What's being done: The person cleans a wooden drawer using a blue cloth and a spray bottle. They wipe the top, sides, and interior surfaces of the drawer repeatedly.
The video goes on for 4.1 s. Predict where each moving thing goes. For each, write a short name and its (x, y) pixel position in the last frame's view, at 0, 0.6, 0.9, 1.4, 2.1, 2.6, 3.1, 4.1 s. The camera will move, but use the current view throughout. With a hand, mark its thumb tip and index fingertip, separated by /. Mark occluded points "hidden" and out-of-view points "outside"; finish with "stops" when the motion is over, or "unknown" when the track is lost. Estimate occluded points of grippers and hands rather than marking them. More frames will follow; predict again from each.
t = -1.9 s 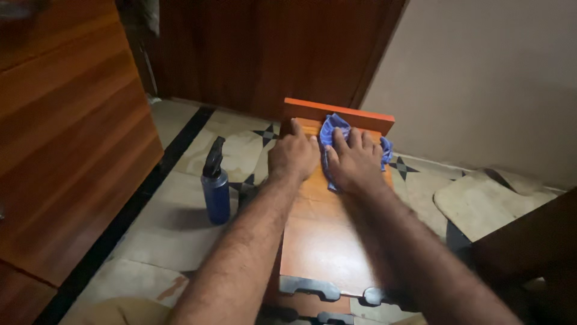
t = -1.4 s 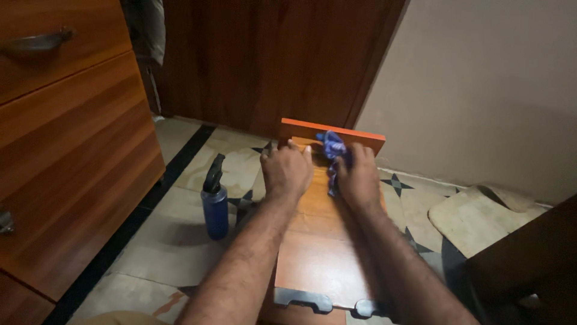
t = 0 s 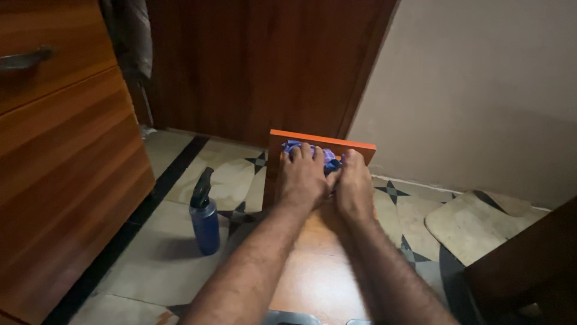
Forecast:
blue checked cloth: (314, 155) (314, 165) (309, 170) (311, 165) (316, 194) (347, 168) (346, 168) (339, 194)
left hand: (340, 173)/(315, 146) (321, 162)/(310, 151) (317, 175)/(311, 173) (323, 167)/(311, 154) (317, 158)/(320, 163) (317, 158)/(297, 152) (326, 158)/(298, 152) (329, 160)/(299, 154)
right hand: (354, 153)/(342, 163) (357, 150)/(348, 159) (353, 150)/(345, 154) (352, 150)/(346, 145) (326, 162)/(320, 148) (331, 168)/(344, 155) (322, 174)/(325, 166) (333, 201)/(337, 174)

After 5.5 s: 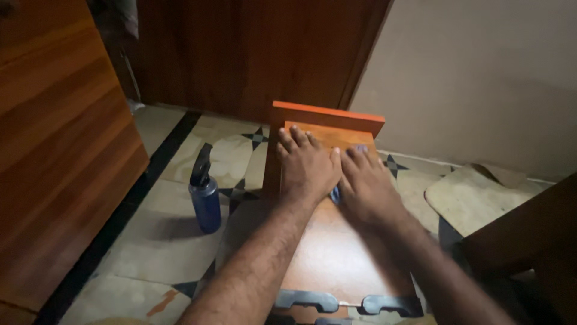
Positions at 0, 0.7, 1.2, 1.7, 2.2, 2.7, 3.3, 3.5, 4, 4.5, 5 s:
blue checked cloth: (347, 172) (356, 145) (348, 141) (342, 137) (351, 136) (337, 139) (345, 160) (332, 150) (325, 161) (317, 146) (326, 145)
left hand: (335, 145)/(303, 126) (329, 150)/(303, 128) (339, 144)/(302, 120) (343, 144)/(303, 120) (344, 143)/(305, 128) (338, 147)/(303, 130) (348, 168)/(335, 151) (334, 161)/(331, 128) (320, 164)/(306, 157) (329, 160)/(309, 139) (340, 148)/(333, 138)
right hand: (339, 183)/(341, 152) (342, 150)/(356, 149) (341, 157)/(347, 139) (335, 165)/(344, 138) (344, 151)/(354, 137) (334, 158)/(355, 124) (378, 127)/(368, 132) (372, 128)/(365, 137) (366, 131)/(370, 134) (373, 131)/(362, 159) (372, 128)/(360, 146)

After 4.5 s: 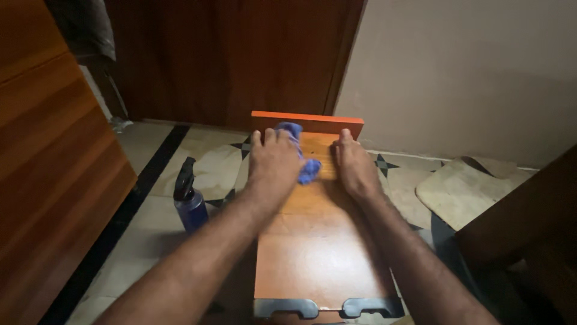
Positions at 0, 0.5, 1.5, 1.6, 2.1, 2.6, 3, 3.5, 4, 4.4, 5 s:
blue checked cloth: (294, 152) (305, 150) (306, 155) (301, 148) (309, 170) (321, 156) (319, 149) (321, 141) (314, 139) (317, 139) (320, 147)
left hand: (306, 165)/(286, 146) (318, 152)/(311, 143) (319, 160)/(314, 139) (319, 155)/(312, 134) (316, 154)/(319, 140) (328, 163)/(307, 137) (314, 152)/(283, 141) (314, 158)/(282, 141) (311, 147)/(277, 127) (309, 143)/(275, 128) (310, 149)/(278, 138)
right hand: (348, 133)/(343, 161) (345, 130)/(338, 148) (335, 135)/(338, 138) (330, 139)/(334, 149) (319, 152)/(329, 127) (329, 163)/(328, 143) (318, 162)/(328, 134) (320, 157)/(327, 135) (310, 152)/(308, 139) (314, 154)/(314, 139) (311, 167)/(311, 152)

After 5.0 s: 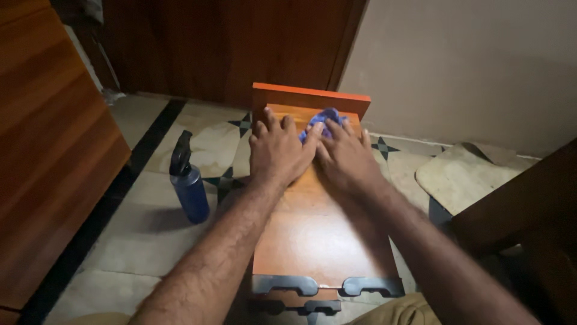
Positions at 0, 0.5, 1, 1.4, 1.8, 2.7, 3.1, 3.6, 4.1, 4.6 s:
blue checked cloth: (326, 125) (328, 132) (322, 120) (316, 115) (311, 118) (296, 116) (293, 116) (295, 111) stops
left hand: (317, 126)/(282, 114) (319, 126)/(284, 112) (310, 127)/(288, 115) (302, 124)/(293, 117) (307, 123)/(277, 102) (303, 115)/(270, 100) (306, 111)/(273, 98) (301, 111)/(279, 110) (307, 111)/(279, 107) (323, 122)/(286, 105)
right hand: (317, 145)/(316, 130) (317, 159)/(314, 141) (307, 142)/(305, 122) (299, 138)/(298, 122) (294, 154)/(294, 124) (278, 163)/(281, 123) (272, 157)/(277, 123) (275, 157)/(279, 111) (273, 145)/(277, 112) (280, 153)/(279, 117)

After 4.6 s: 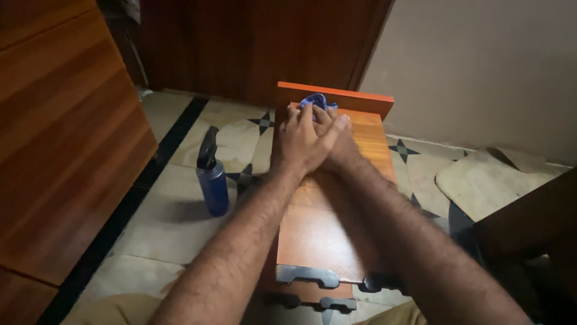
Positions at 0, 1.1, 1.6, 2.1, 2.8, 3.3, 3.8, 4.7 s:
blue checked cloth: (316, 106) (318, 113) (324, 117) (335, 120) (343, 119) (343, 125) (345, 132) (350, 130)
left hand: (344, 118)/(307, 101) (327, 110)/(301, 107) (327, 110)/(309, 113) (337, 119)/(304, 110) (336, 130)/(303, 111) (334, 136)/(304, 114) (304, 133)/(306, 113) (333, 135)/(312, 110)
right hand: (299, 148)/(299, 114) (296, 148)/(304, 118) (315, 154)/(316, 127) (331, 151)/(325, 130) (339, 137)/(344, 124) (342, 136)/(346, 116) (352, 138)/(354, 118) (352, 140)/(356, 118)

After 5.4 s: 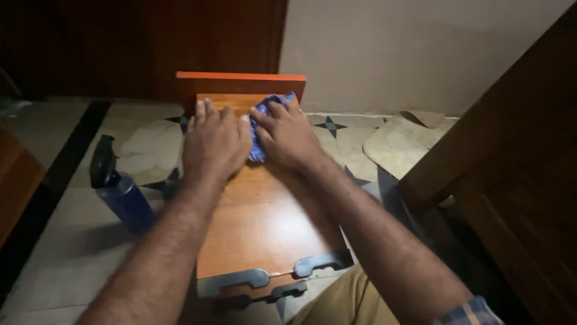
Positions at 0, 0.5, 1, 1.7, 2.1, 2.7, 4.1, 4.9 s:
blue checked cloth: (269, 122) (265, 127) (266, 133) (273, 147) (271, 140) (268, 120) (256, 125) (297, 159)
left hand: (242, 119)/(223, 109) (237, 126)/(219, 104) (235, 126)/(218, 106) (234, 126)/(215, 105) (234, 127)/(217, 105) (235, 125)/(217, 104) (234, 126)/(218, 106) (232, 128)/(208, 97)
right hand: (258, 128)/(253, 108) (258, 137)/(254, 113) (260, 150)/(262, 134) (268, 159)/(264, 137) (269, 150)/(262, 123) (260, 129)/(257, 104) (243, 133)/(242, 109) (291, 166)/(289, 139)

